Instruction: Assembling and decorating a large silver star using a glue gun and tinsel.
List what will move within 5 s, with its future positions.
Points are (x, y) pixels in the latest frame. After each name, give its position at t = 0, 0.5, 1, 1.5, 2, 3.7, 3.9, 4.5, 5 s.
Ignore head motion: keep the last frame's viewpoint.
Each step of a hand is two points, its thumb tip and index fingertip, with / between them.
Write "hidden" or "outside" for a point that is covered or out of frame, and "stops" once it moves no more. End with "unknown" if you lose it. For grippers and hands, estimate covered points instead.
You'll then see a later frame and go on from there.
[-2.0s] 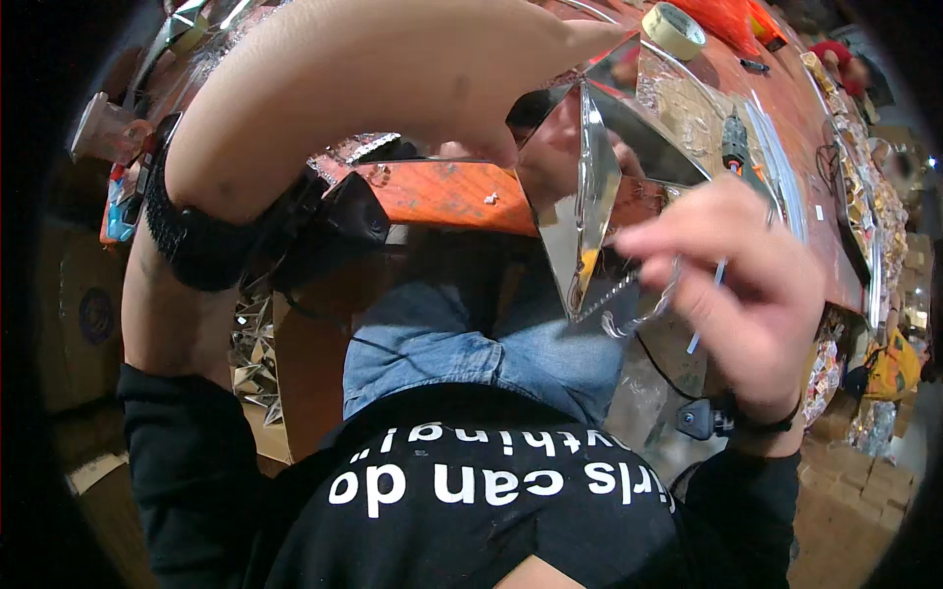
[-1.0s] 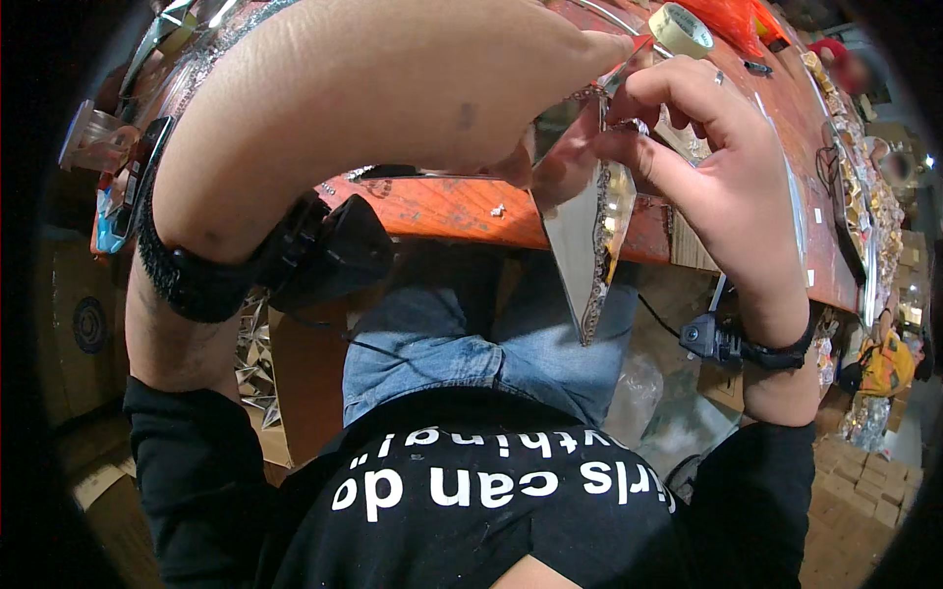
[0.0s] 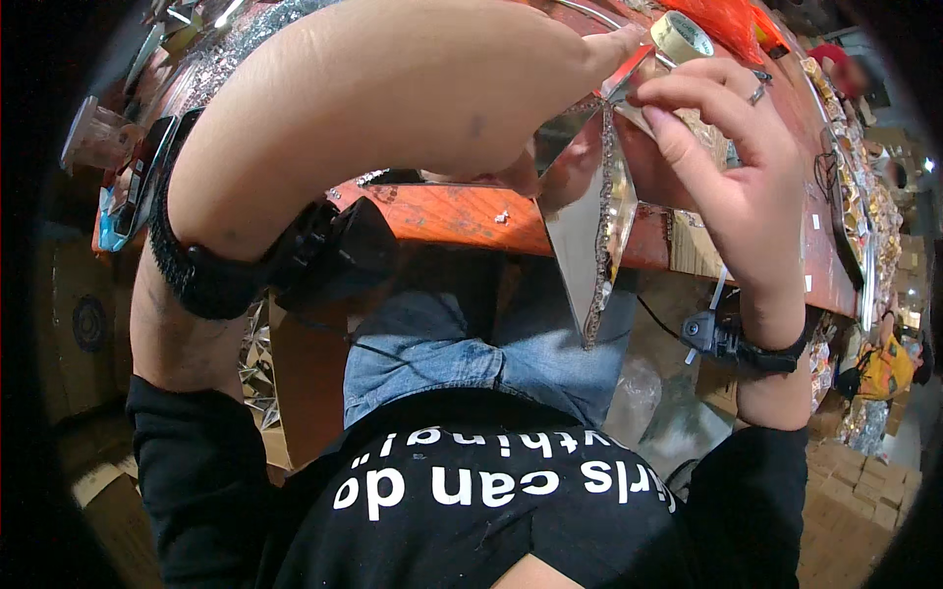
large silver star with tinsel trim: (601, 135) (600, 140) (587, 145) (604, 163) (595, 152) (607, 149) (606, 152) (607, 153) (601, 146)
hot glue gun: (741, 172) (741, 172) (741, 172) (741, 172) (796, 175) (723, 278) (714, 294) (693, 368) (691, 401)
left hand: (513, 118)/(620, 35) (499, 109)/(615, 34) (509, 109)/(632, 58) (579, 188)/(652, 45) (530, 182)/(659, 65) (536, 172)/(606, 80) (543, 179)/(612, 85) (548, 167)/(610, 80) (518, 142)/(617, 72)
right hand: (662, 116)/(651, 90) (653, 126)/(638, 90) (794, 112)/(784, 95) (751, 212)/(765, 181) (783, 202)/(797, 175) (692, 376)/(729, 267) (685, 393)/(727, 284) (677, 433)/(711, 329) (689, 378)/(701, 351)

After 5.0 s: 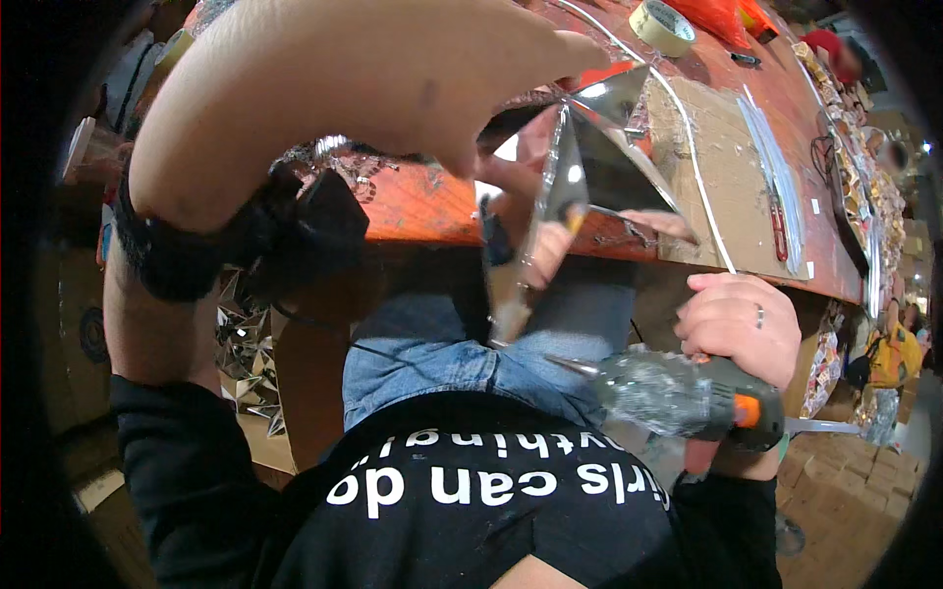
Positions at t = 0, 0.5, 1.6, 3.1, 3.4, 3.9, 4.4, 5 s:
large silver star with tinsel trim: (564, 135) (555, 150) (536, 127) (540, 131) (541, 133) (542, 130) (550, 139) (579, 123)
hot glue gun: (681, 398) (757, 289) (686, 237) (661, 332) (655, 343) (636, 388) (756, 147) hidden
left hand: (474, 139)/(579, 60) (519, 160)/(566, 16) (481, 179)/(601, 22) (472, 170)/(591, 33) (483, 174)/(587, 34) (475, 163)/(574, 32) (497, 173)/(607, 38) (514, 110)/(513, 89)
right hand: (680, 374)/(691, 345) (712, 404)/(751, 258) (652, 349)/(696, 197) (639, 432)/(693, 291) (631, 448)/(679, 308) (611, 449)/(665, 352) (767, 182)/(768, 146) (732, 290)/(746, 246)

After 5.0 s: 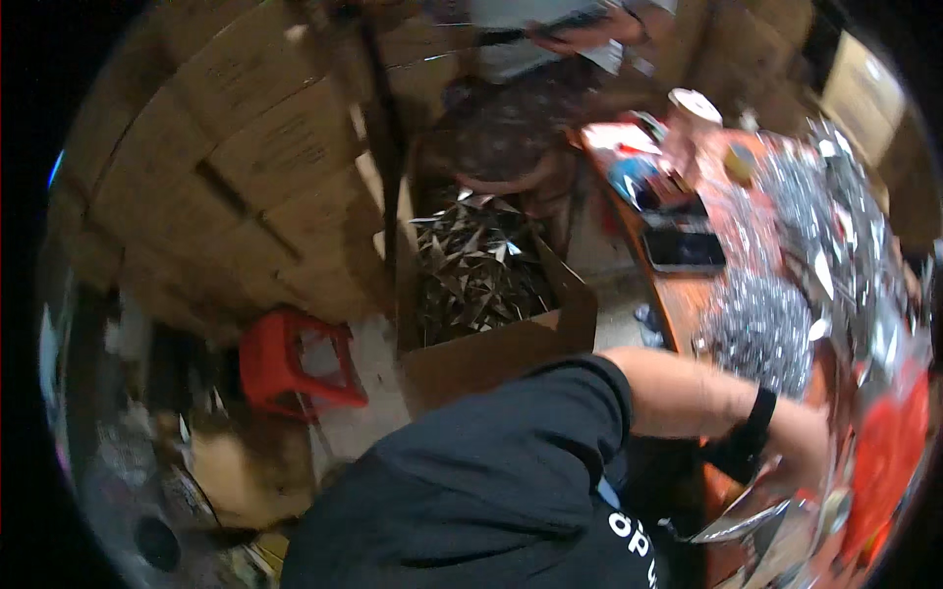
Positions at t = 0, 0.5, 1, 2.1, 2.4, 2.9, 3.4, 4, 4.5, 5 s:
large silver star with tinsel trim: (774, 518) (776, 509) (770, 496) (777, 497) (778, 511) stops
left hand: (772, 481)/(784, 474) (741, 483)/(793, 491) (738, 475)/(791, 481) (752, 478)/(825, 489) (762, 501)/(828, 489) (758, 499)/(808, 492) (761, 493)/(811, 502) (780, 487)/(822, 485) (784, 486)/(829, 494) (768, 501)/(818, 485)

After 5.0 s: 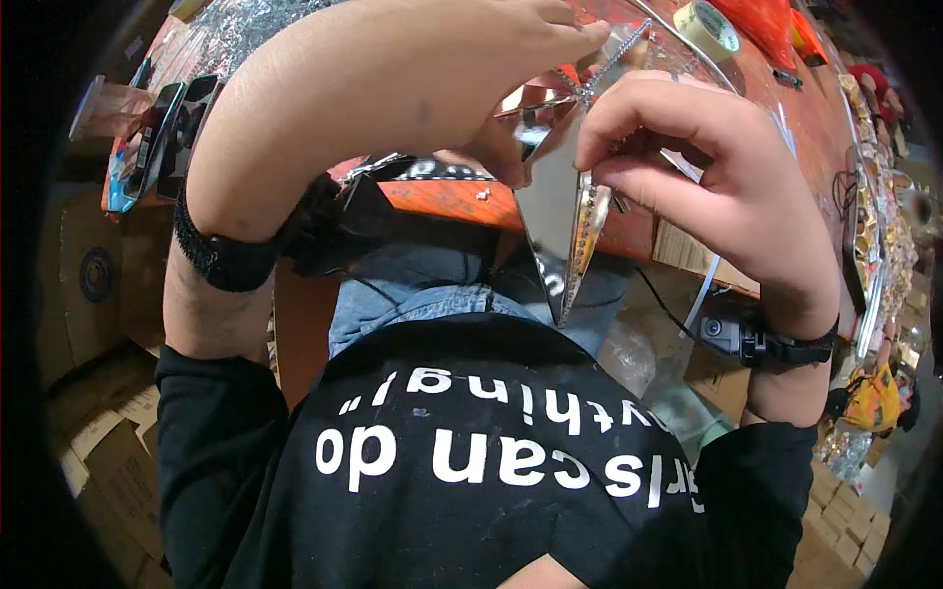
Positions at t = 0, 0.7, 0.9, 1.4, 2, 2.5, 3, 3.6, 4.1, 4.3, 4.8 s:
large silver star with tinsel trim: (572, 130) (576, 130) (587, 120) (582, 119) (583, 124) (589, 128) (611, 131) (616, 126) (621, 135) stops
left hand: (514, 141)/(584, 29) (530, 125)/(588, 43) (540, 145)/(556, 76) (566, 167)/(548, 68) (529, 138)/(577, 43) (548, 170)/(561, 53) (578, 58)/(675, 48) (447, 15)/(349, 6) (565, 164)/(698, 36) (566, 163)/(686, 21) (563, 159)/(690, 38)
right hand: (621, 176)/(602, 158) (625, 159)/(586, 93) (623, 127)/(607, 62) (618, 124)/(610, 44) (647, 127)/(654, 70) (757, 142)/(811, 92) (625, 290)/(644, 272) (656, 224)/(686, 210) (544, 282)/(510, 293) (538, 350)/(513, 353) (647, 180)/(644, 166)

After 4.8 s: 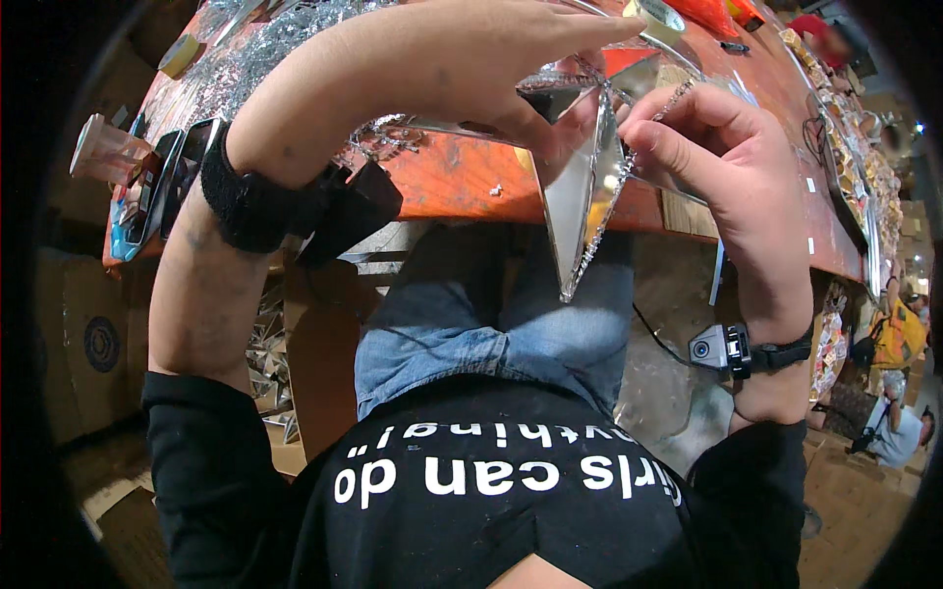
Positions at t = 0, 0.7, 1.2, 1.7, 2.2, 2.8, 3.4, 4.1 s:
left hand: (557, 146)/(637, 15) (579, 160)/(649, 14) (576, 168)/(638, 27) (575, 170)/(639, 33) (570, 171)/(642, 35) (571, 173)/(644, 36) (567, 160)/(632, 47) (573, 171)/(647, 44)
right hand: (639, 132)/(633, 125) (653, 132)/(648, 127) (723, 135)/(703, 155) (716, 148)/(639, 130) (641, 129)/(626, 107) (633, 130)/(628, 103) (638, 104)/(632, 82) (640, 112)/(638, 95)

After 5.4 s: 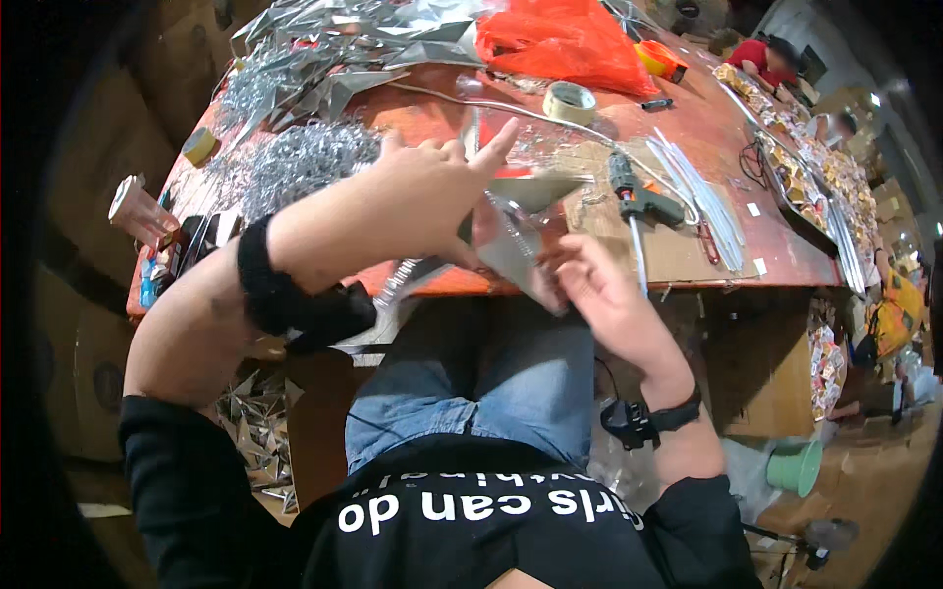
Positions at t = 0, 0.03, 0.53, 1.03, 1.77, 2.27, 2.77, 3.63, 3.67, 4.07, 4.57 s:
large silver star with tinsel trim: (501, 218) (497, 217) (473, 201) (463, 199) (471, 206) (468, 199) (463, 195) (475, 196) (485, 196) (477, 199) (469, 197)
hot glue gun: (629, 191) (629, 191) (625, 187) (671, 144) (561, 199) (559, 230) (562, 269) (576, 365) (572, 357) (647, 195) (568, 199)
left hand: (473, 255)/(496, 136) (454, 250)/(503, 132) (441, 196)/(492, 100) (429, 232)/(493, 114) (426, 223)/(468, 154) (433, 224)/(483, 147) (435, 214)/(476, 134) (443, 219)/(477, 150) (440, 216)/(479, 143) (462, 221)/(483, 142) (447, 232)/(467, 148)
right hand: (566, 264)/(553, 258) (560, 275)/(547, 268) (645, 214)/(648, 178) (649, 196)/(666, 161) (565, 290)/(597, 205) (598, 351)/(596, 215) (604, 382)/(620, 266) (607, 358)/(614, 336) (608, 360)/(614, 338) (641, 237)/(663, 198) (495, 326)/(457, 340)

